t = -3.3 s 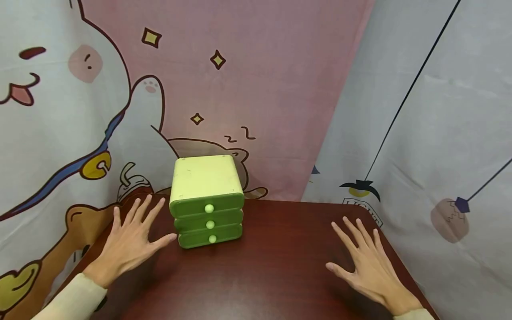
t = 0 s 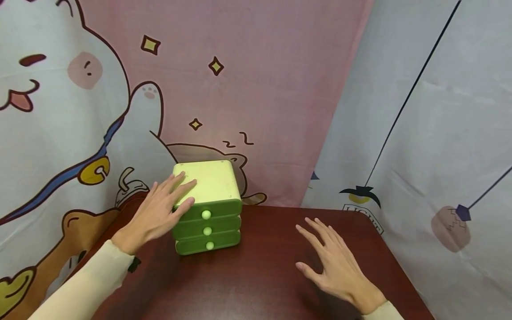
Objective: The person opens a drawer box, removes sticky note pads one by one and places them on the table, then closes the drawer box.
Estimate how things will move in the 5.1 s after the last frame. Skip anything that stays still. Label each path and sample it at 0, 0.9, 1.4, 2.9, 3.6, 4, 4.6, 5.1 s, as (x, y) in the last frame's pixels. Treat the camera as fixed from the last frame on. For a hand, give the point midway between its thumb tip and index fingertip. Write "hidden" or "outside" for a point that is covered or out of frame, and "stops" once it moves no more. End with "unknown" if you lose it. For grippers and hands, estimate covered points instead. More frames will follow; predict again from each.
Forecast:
right hand: (302, 245) (288, 244) (281, 240) (249, 232) (235, 227) (224, 223) (214, 221) (210, 221)

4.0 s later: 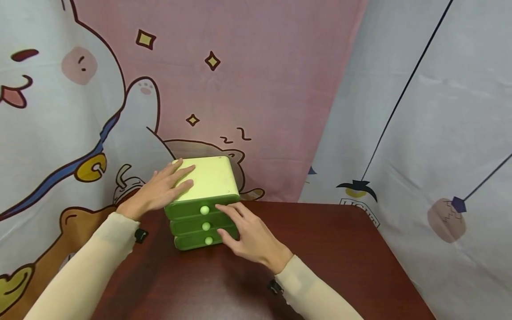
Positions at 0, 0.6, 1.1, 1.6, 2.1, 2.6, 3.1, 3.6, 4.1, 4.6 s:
right hand: (222, 219) (212, 217) (208, 216) (206, 215) (207, 215) (207, 214) (207, 217) (207, 220) (207, 224) (208, 228)

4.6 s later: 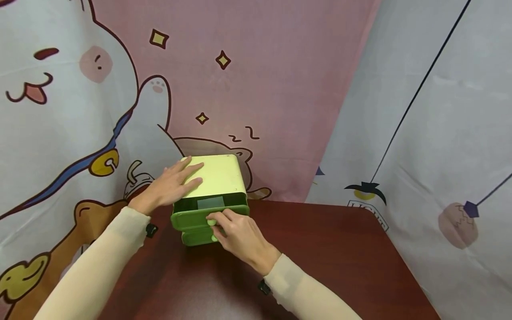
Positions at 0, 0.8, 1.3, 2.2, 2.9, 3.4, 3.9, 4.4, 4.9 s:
green drawer with round knob: (210, 212) (210, 215) (210, 217) (210, 220) (211, 222) (210, 225) stops
right hand: (215, 225) (215, 231) (217, 235) (215, 241) (217, 245) (217, 252) (218, 256) (217, 259) (219, 262)

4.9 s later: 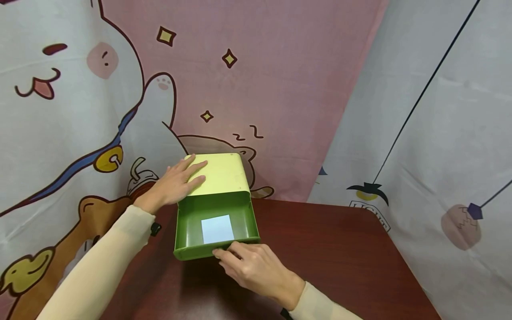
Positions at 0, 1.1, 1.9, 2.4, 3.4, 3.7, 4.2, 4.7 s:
right hand: (223, 259) (235, 253) (238, 241) (237, 232) (224, 223) (219, 227) (218, 233) (218, 238)

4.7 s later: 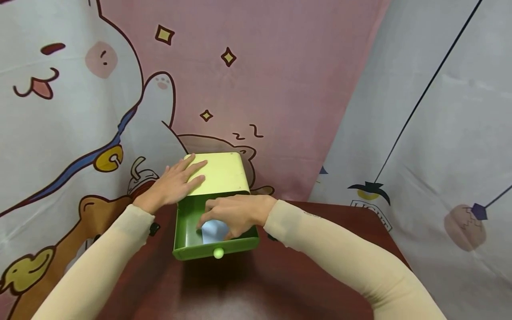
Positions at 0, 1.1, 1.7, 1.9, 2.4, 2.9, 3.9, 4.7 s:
light blue sticky note pad: (215, 230) (216, 227) (216, 225) (215, 224) (216, 221) (216, 217) (224, 206) (239, 199)
right hand: (217, 238) (216, 234) (216, 232) (216, 233) (215, 228) (217, 224) (229, 213) (244, 206)

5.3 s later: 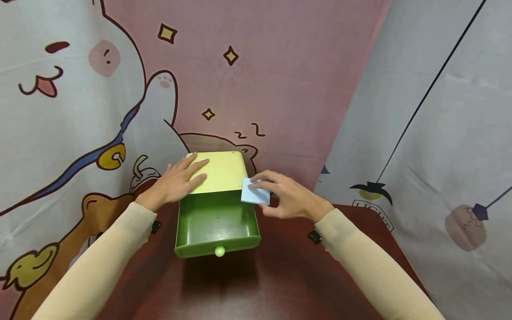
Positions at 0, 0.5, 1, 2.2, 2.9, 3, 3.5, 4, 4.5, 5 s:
light blue sticky note pad: (256, 191) (267, 190) (279, 196) (295, 206) (296, 211) (296, 212) stops
right hand: (261, 198) (273, 196) (284, 202) (299, 211) (300, 215) (301, 216) (301, 221) stops

